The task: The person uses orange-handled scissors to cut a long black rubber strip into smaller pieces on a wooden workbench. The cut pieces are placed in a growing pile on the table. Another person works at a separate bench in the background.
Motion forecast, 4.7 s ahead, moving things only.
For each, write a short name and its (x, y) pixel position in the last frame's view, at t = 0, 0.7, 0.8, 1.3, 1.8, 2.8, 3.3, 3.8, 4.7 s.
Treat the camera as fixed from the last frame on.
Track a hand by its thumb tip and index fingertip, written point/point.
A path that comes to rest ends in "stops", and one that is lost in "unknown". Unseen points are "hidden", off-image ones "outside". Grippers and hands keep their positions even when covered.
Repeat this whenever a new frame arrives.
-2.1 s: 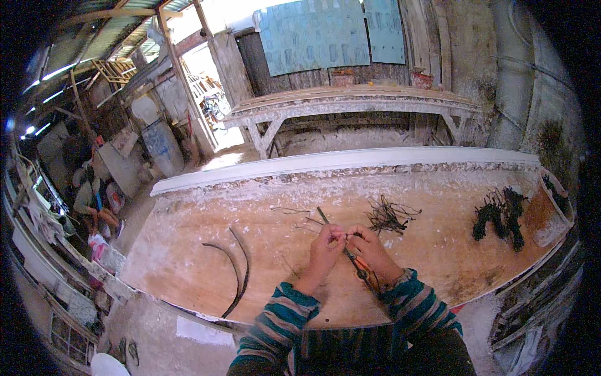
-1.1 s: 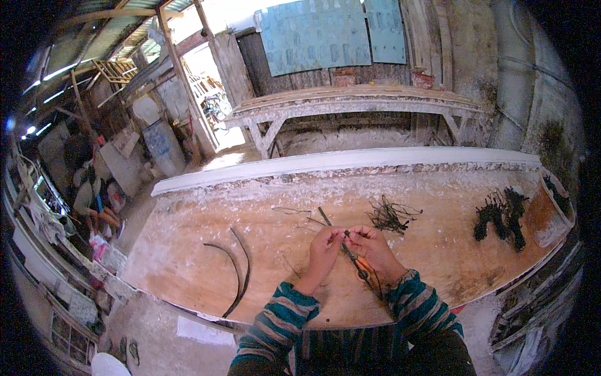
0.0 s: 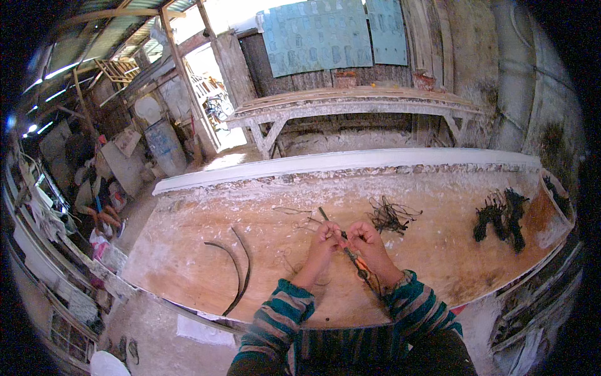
black rubber strip: (344, 234) (343, 229) (342, 231) (341, 232) (345, 238) (349, 232) (348, 229) (365, 234) (330, 247)
left hand: (341, 232)/(339, 231) (343, 234)/(348, 231) (344, 233)/(348, 233) (341, 229)/(345, 232) (336, 229)/(335, 228) (335, 230)/(332, 233) (340, 232)/(338, 233) (356, 252)/(353, 253) (327, 227)/(325, 226)
right hand: (349, 237)/(349, 233) (351, 235)/(352, 228) (348, 237)/(350, 230) (347, 239)/(351, 241) (343, 243)/(344, 234) (367, 226)/(362, 219) (357, 235)/(359, 226) (373, 225)/(371, 214) (341, 271)/(340, 265)

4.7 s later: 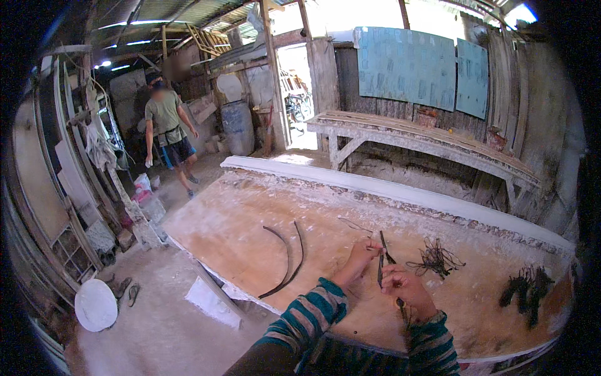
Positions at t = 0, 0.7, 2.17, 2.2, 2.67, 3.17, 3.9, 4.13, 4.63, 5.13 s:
black rubber strip: (380, 268) (419, 271) (408, 255) (409, 257) (411, 263) (380, 262) (405, 267) (417, 272) (396, 254) (380, 263)
left hand: (383, 250)/(381, 248) (405, 287)/(404, 288) (394, 262)/(394, 260) (395, 264)/(395, 262) (400, 271)/(397, 272) (376, 244)/(376, 241) (391, 272)/(392, 273) (404, 287)/(406, 288) (379, 245)/(377, 243) (378, 247)/(378, 248)
right hand: (384, 292)/(385, 286) (430, 253)/(432, 243) (409, 262)/(415, 264) (410, 260)/(417, 261) (427, 256)/(428, 252) (387, 280)/(388, 280) (413, 261)/(416, 261) (425, 258)/(426, 251) (406, 262)/(407, 259) (383, 281)/(382, 280)

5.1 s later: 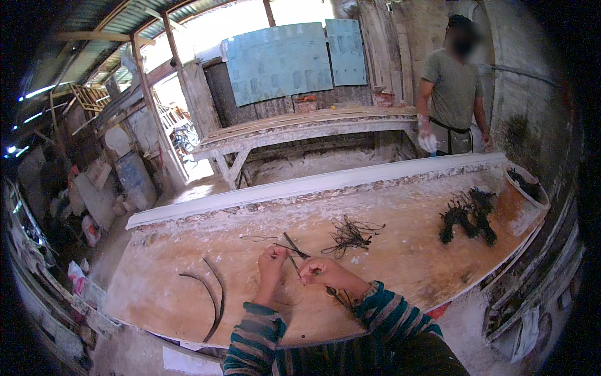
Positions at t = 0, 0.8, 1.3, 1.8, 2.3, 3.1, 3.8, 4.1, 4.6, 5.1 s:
black rubber strip: (294, 264) (326, 258) (312, 249) (294, 266) (307, 259) (332, 254) (292, 262) (295, 265) (328, 258) (329, 253)
left hand: (286, 250)/(287, 251) (316, 275)/(317, 272) (299, 255)/(294, 259) (291, 250)/(286, 252) (307, 261)/(305, 261) (331, 270)/(322, 273) (279, 246)/(280, 247) (288, 250)/(289, 250) (320, 273)/(321, 273) (319, 268)/(319, 269)
right hand: (304, 280)/(303, 280) (330, 246)/(330, 243) (325, 249)/(326, 244) (304, 280)/(305, 279) (310, 270)/(314, 267) (336, 238)/(332, 232) (304, 278)/(302, 274) (302, 284)/(301, 280) (335, 245)/(335, 242) (337, 239)/(334, 235)

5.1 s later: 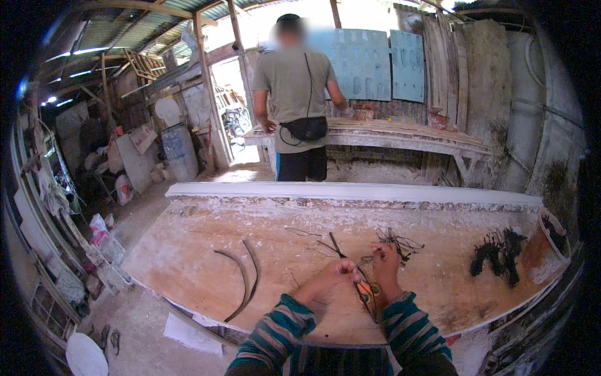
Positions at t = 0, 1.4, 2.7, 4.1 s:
black rubber strip: (367, 260) (355, 260) (338, 256) (346, 260)
left hand: (355, 273)/(355, 274) (343, 264)/(342, 263) (322, 246)/(325, 248) (330, 257)/(329, 252)
right hand: (376, 249)/(374, 245) (359, 256)/(364, 258) (354, 263)/(357, 262) (359, 274)/(364, 272)

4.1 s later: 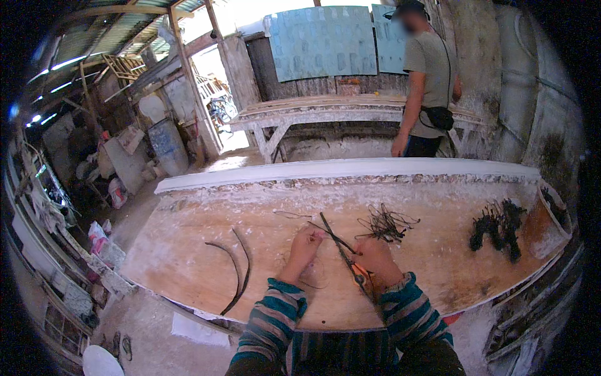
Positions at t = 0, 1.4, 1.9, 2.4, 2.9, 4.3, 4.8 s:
black rubber strip: (340, 241) (354, 216) (369, 213) (347, 186) (338, 193) (326, 214) (326, 199)
left hand: (323, 239)/(322, 233) (302, 221)/(303, 219) (318, 235)/(317, 233) (331, 239)/(332, 238) (340, 245)/(342, 241) (336, 239)/(339, 239) (341, 242)/(342, 242)
right hand: (354, 255)/(360, 252) (398, 210)/(395, 220) (418, 204)/(410, 199) (366, 227)/(364, 225) (350, 242)/(349, 243) (345, 250)/(342, 243) (349, 240)/(347, 241)

